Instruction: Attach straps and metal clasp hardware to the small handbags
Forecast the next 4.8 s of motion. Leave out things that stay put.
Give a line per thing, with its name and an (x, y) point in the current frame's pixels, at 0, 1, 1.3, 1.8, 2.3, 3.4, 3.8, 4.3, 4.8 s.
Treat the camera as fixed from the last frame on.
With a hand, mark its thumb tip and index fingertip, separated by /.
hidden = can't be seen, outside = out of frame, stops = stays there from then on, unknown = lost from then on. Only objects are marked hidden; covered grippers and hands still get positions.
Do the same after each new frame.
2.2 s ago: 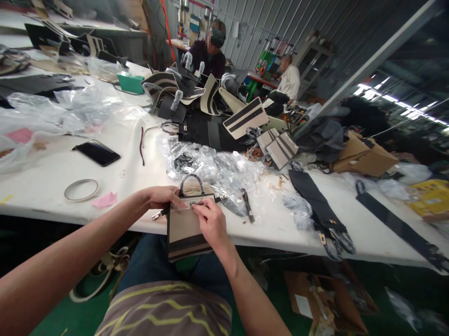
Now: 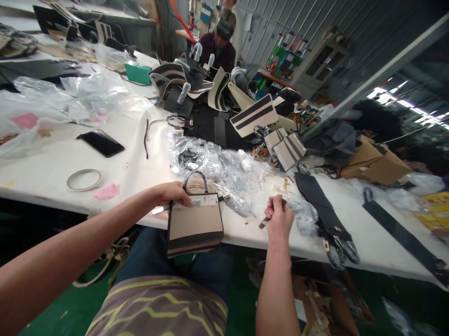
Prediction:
dark metal hand tool: (273, 214) (212, 201) (212, 199) (214, 200) (217, 200) (214, 196) (212, 194) (211, 193) (207, 193)
right hand: (278, 194)/(274, 201) (215, 183)/(211, 204) (214, 181)/(212, 203) (216, 181)/(212, 203) (224, 180)/(220, 203) (220, 175)/(217, 197) (213, 169)/(213, 191) (213, 165)/(216, 188) (208, 156)/(214, 179)

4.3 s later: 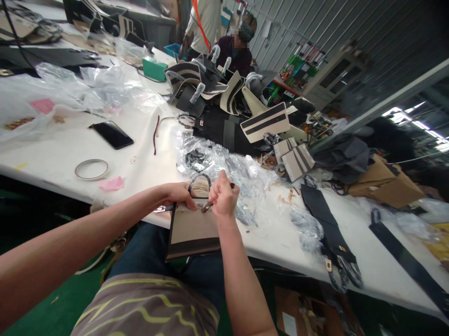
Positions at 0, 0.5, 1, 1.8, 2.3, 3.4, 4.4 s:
dark metal hand tool: (217, 198) (212, 196) (216, 201) (217, 189) (215, 199) (212, 202) (208, 203)
right hand: (223, 169)/(222, 193) (217, 159)/(220, 182) (223, 176)/(221, 198) (225, 157)/(226, 182) (224, 177)/(220, 200) (216, 176)/(215, 200) (214, 180)/(211, 203)

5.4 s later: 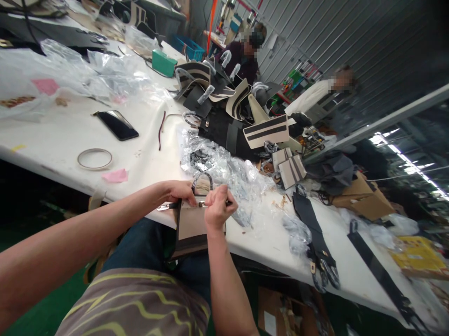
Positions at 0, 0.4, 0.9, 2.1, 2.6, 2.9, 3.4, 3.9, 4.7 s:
small beige handbag with dark trim: (193, 229) (196, 231) (193, 227) (195, 223) (202, 222) (200, 223) (196, 223) stops
dark metal hand tool: (215, 203) (221, 205) (219, 205) (239, 215) stops
left hand: (197, 209)/(202, 203) (205, 201)/(198, 199) (186, 201)/(183, 194) (189, 195)/(182, 197) (192, 195)/(187, 199) (193, 195)/(185, 199) (191, 195)/(183, 196) stops
right hand: (226, 185)/(219, 205) (241, 189)/(228, 209) (238, 187)/(227, 207) (288, 201)/(284, 195) unknown

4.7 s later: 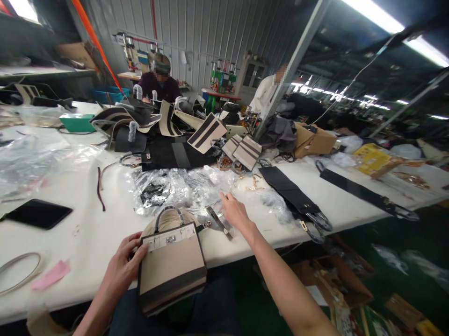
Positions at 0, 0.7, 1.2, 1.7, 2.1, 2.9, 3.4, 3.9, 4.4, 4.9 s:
small beige handbag with dark trim: (171, 264) (170, 266) (170, 266) (170, 267) (171, 266) (169, 267) (170, 267) (169, 267) (168, 270) (166, 273)
right hand: (226, 205)/(219, 195) (223, 215)/(218, 215) (223, 207)/(215, 206) (217, 213)/(214, 215) (216, 213)/(210, 208) (212, 217)/(210, 214) (218, 208)/(217, 209) (221, 206)/(220, 209) (218, 206)/(217, 210) (166, 242)/(161, 239)

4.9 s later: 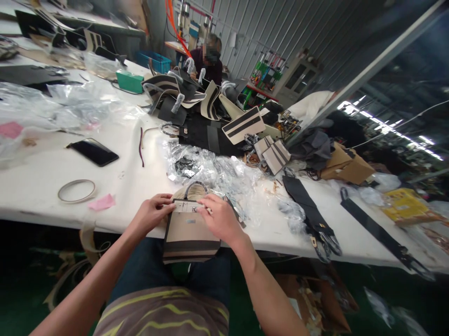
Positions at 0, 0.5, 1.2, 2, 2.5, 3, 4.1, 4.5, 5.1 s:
small beige handbag with dark trim: (191, 232) (185, 234) (185, 234) (182, 233) (185, 233) (192, 229) stops
left hand: (178, 205)/(175, 207) (174, 202)/(173, 203) (174, 205)/(175, 200) (174, 204)/(175, 200) (176, 205)/(174, 200) (177, 198)/(173, 196) (209, 216)/(213, 202) stops
right hand: (199, 208)/(195, 204) (179, 208)/(177, 207) (183, 202)/(180, 194) (183, 207)/(175, 204) (193, 221)/(186, 222) (219, 212)/(211, 206) (215, 208)/(210, 208) (215, 207)/(209, 199) (214, 209)/(210, 202)

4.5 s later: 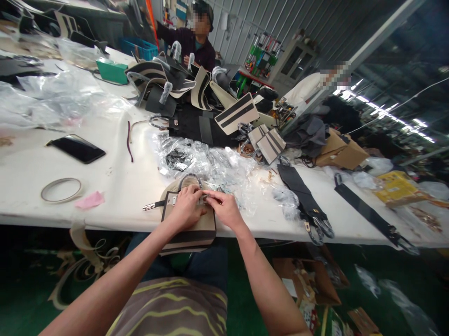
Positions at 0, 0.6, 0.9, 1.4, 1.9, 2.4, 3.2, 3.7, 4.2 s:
dark metal hand tool: hidden hidden hidden hidden hidden hidden (237, 199) (252, 205) (217, 196)
right hand: (208, 200)/(202, 192) (208, 201)/(203, 195) (209, 204)/(202, 199) (209, 204)/(203, 199) (208, 204)/(202, 201) (211, 201)/(206, 194) (235, 192)/(236, 189) (255, 183)/(254, 204) (217, 180)/(218, 196)

